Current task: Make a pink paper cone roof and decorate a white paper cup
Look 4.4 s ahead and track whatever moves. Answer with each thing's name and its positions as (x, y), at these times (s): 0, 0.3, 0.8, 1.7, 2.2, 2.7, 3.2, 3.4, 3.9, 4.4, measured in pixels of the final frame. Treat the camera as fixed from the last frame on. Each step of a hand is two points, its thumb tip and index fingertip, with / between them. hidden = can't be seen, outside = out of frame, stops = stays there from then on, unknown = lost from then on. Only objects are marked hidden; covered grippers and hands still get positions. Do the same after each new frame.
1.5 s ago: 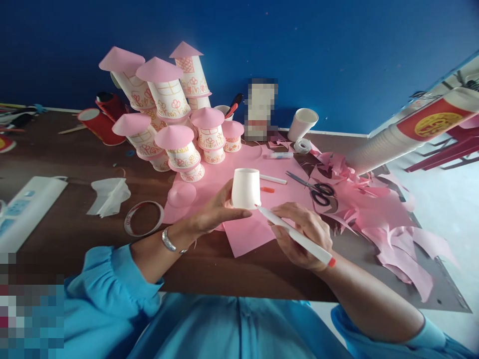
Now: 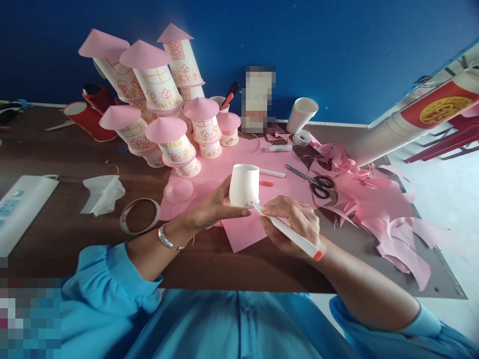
white marker with red end: (287, 231) (287, 231) (287, 231) (288, 232) (284, 231) (295, 226) (289, 229) stops
left hand: (254, 214)/(255, 180) (254, 214)/(255, 177) (255, 216)/(259, 177) (253, 214)/(254, 179) (254, 214)/(255, 179) (245, 203)/(251, 183) (250, 209)/(257, 180) (252, 210)/(256, 178) stops
right hand: (261, 214)/(262, 217) (262, 213)/(262, 216) (261, 214)/(262, 216) (262, 214)/(262, 216) (259, 215)/(260, 219) (270, 211)/(270, 209) (262, 215)/(262, 213) (263, 213)/(263, 212) (262, 212)/(263, 213) (261, 215)/(262, 218)

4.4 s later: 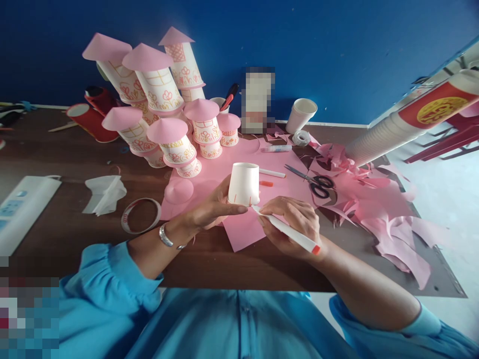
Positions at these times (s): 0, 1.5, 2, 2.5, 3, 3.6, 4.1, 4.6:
white marker with red end: (286, 229) (286, 227) (297, 227) (289, 231) (289, 232) (286, 232) (296, 229) (289, 233)
left hand: (253, 210)/(258, 177) (249, 211)/(256, 185) (246, 206)/(253, 185) (248, 212)/(258, 180) (247, 211)/(256, 181) (248, 212)/(257, 180) (244, 208)/(253, 185) (249, 213)/(253, 175)
right hand: (261, 213)/(261, 216) (261, 212)/(262, 212) (270, 209)/(270, 207) (263, 215)/(262, 213) (261, 216)/(262, 216) (259, 215)/(261, 216) (268, 213)/(269, 211) (261, 218)/(261, 214)

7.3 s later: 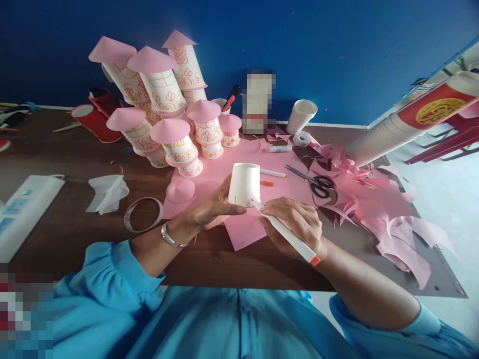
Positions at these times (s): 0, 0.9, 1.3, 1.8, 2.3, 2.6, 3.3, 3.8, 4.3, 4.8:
white marker with red end: (286, 233) (297, 231) (287, 235) (288, 236) (285, 233) (287, 236) (293, 230) (288, 232) stops
left hand: (250, 211)/(255, 171) (246, 206)/(255, 175) (249, 212)/(258, 176) (248, 208)/(256, 176) (253, 213)/(258, 175) (252, 212)/(258, 179) (248, 209)/(254, 187) (250, 214)/(259, 183) (251, 214)/(260, 181) (251, 214)/(258, 188)

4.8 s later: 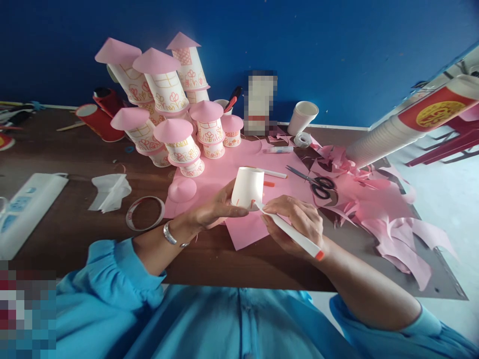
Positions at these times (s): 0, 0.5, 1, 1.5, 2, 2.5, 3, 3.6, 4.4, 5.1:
left hand: (253, 214)/(260, 188) (252, 213)/(261, 182) (254, 214)/(260, 180) (254, 211)/(261, 181) (252, 210)/(260, 182) (243, 199)/(252, 174) (252, 208)/(255, 178) stops

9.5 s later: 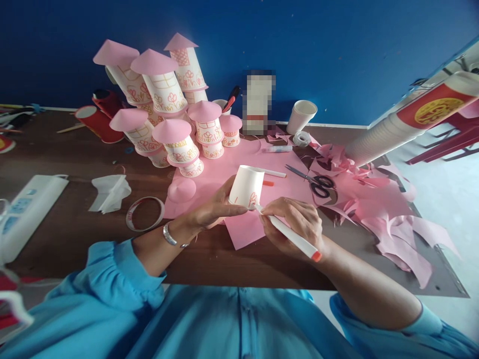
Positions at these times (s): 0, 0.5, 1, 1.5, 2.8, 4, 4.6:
white paper cup: (247, 187) (247, 188) (248, 188) (240, 179) (247, 187) (250, 189) (246, 187)
left hand: (252, 211)/(257, 177) (253, 213)/(258, 179) (252, 212)/(258, 182) (241, 197)/(250, 177) (252, 210)/(254, 179) (255, 214)/(257, 174) (251, 210)/(256, 179)

